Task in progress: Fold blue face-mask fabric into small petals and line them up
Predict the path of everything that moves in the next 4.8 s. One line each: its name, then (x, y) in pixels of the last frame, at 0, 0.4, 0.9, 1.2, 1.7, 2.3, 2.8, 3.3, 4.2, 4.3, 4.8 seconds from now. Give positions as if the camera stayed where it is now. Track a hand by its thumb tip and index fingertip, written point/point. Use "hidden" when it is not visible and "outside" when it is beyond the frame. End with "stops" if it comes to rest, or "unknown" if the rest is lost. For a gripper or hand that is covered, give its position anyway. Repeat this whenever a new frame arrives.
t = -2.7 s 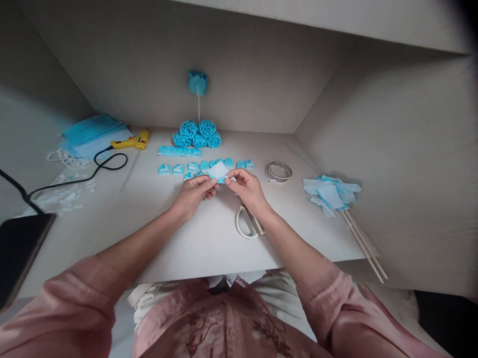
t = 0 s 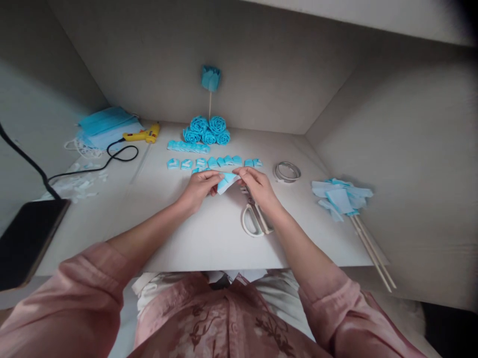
blue and white mask fabric piece (petal): (227, 181) (231, 182) (231, 183) (225, 173) (226, 174) (226, 169) (228, 169) (230, 171) stops
right hand: (239, 171)/(234, 175) (230, 181)/(234, 185) (232, 182)/(235, 186) (240, 179)/(231, 165) (229, 184)/(224, 186) (230, 180)/(229, 181) (231, 178)/(233, 179) (231, 178)/(233, 163) (230, 180)/(237, 183) stops

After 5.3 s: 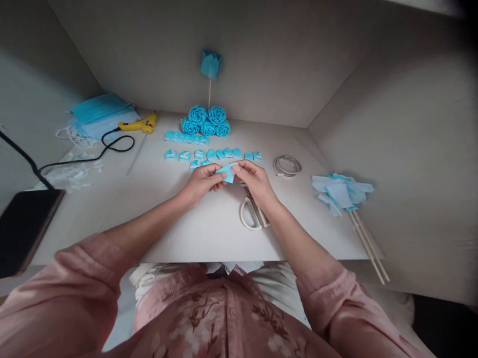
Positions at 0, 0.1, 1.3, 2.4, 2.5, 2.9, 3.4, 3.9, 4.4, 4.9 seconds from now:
right hand: (233, 167)/(232, 171) (231, 169)/(233, 174) (233, 172)/(224, 170) (230, 172)/(233, 176) (230, 173)/(235, 177) (231, 172)/(235, 176) (274, 148)/(266, 143) (282, 177)/(281, 174) (288, 175)/(282, 175) (288, 171)/(283, 168)

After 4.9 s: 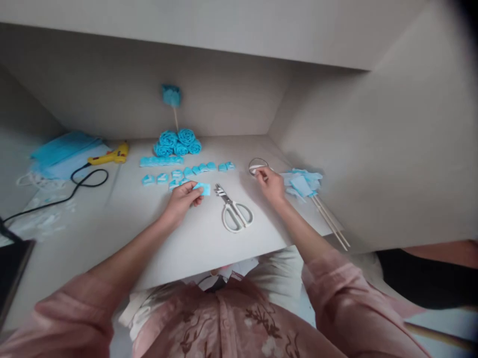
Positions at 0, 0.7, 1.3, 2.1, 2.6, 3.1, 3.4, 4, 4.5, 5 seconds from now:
thin white tape roll: (258, 169) (256, 180) stops
small white tape strip: hidden hidden hidden hidden hidden hidden hidden hidden (219, 187) (213, 179)
right hand: (255, 173)/(252, 172) (215, 187)/(209, 188) (213, 192)/(208, 194) (213, 187)/(206, 176) (210, 189)/(204, 174) (212, 188)/(205, 175) (217, 182)/(208, 172) (220, 189)/(219, 189) (222, 187)/(221, 188) (214, 178)/(213, 181)

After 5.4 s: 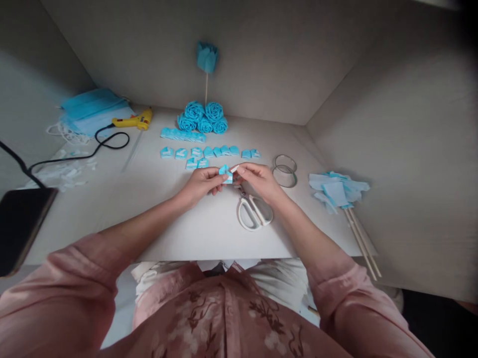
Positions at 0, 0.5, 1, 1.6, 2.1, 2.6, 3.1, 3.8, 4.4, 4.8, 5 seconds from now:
blue and white mask fabric piece (petal): (226, 174) (226, 177) (226, 177) (223, 177) (229, 176) (231, 179) (231, 174) (234, 171) (196, 130) hidden hidden
left hand: (229, 174)/(223, 183) (229, 179)/(224, 186) (230, 180)/(225, 187) (227, 175)/(225, 182) (231, 175)/(224, 186) (231, 184)/(221, 189) (228, 176)/(221, 182) (227, 176)/(222, 180) (189, 138)/(184, 145) (144, 151)/(145, 159) (148, 151)/(150, 148)
right hand: (237, 169)/(230, 172) (239, 171)/(232, 170) (237, 174)/(231, 173) (234, 181)/(225, 177) (233, 176)/(228, 159) (233, 174)/(228, 159) (237, 168)/(231, 156) (228, 180)/(228, 154) (246, 164)/(243, 147) (240, 170)/(232, 158) (245, 166)/(236, 155)

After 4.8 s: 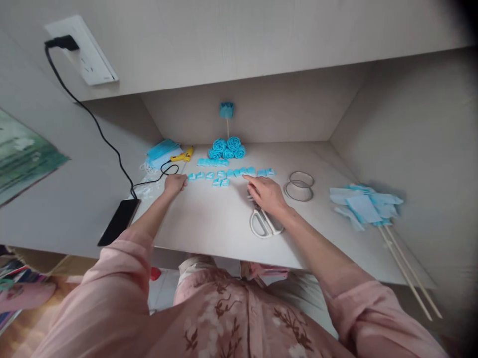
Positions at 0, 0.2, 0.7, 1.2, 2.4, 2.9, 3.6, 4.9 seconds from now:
thin white tape roll: (298, 191) (298, 191) (298, 191) (298, 191) (296, 193) (287, 187) (245, 175) (240, 182)
left hand: (187, 175)/(186, 181) (189, 175)/(190, 173) (204, 178)/(205, 171) (211, 176)/(213, 169) (225, 190)/(231, 190) (227, 185)/(234, 182) (227, 174)/(232, 174) (225, 170)/(232, 185)
right hand: (250, 185)/(243, 177) (253, 182)/(246, 174) (257, 180)/(251, 173) (258, 180)/(252, 173) (279, 175)/(276, 174) (290, 193)/(289, 195) (245, 186)/(245, 185) (257, 182)/(254, 176)

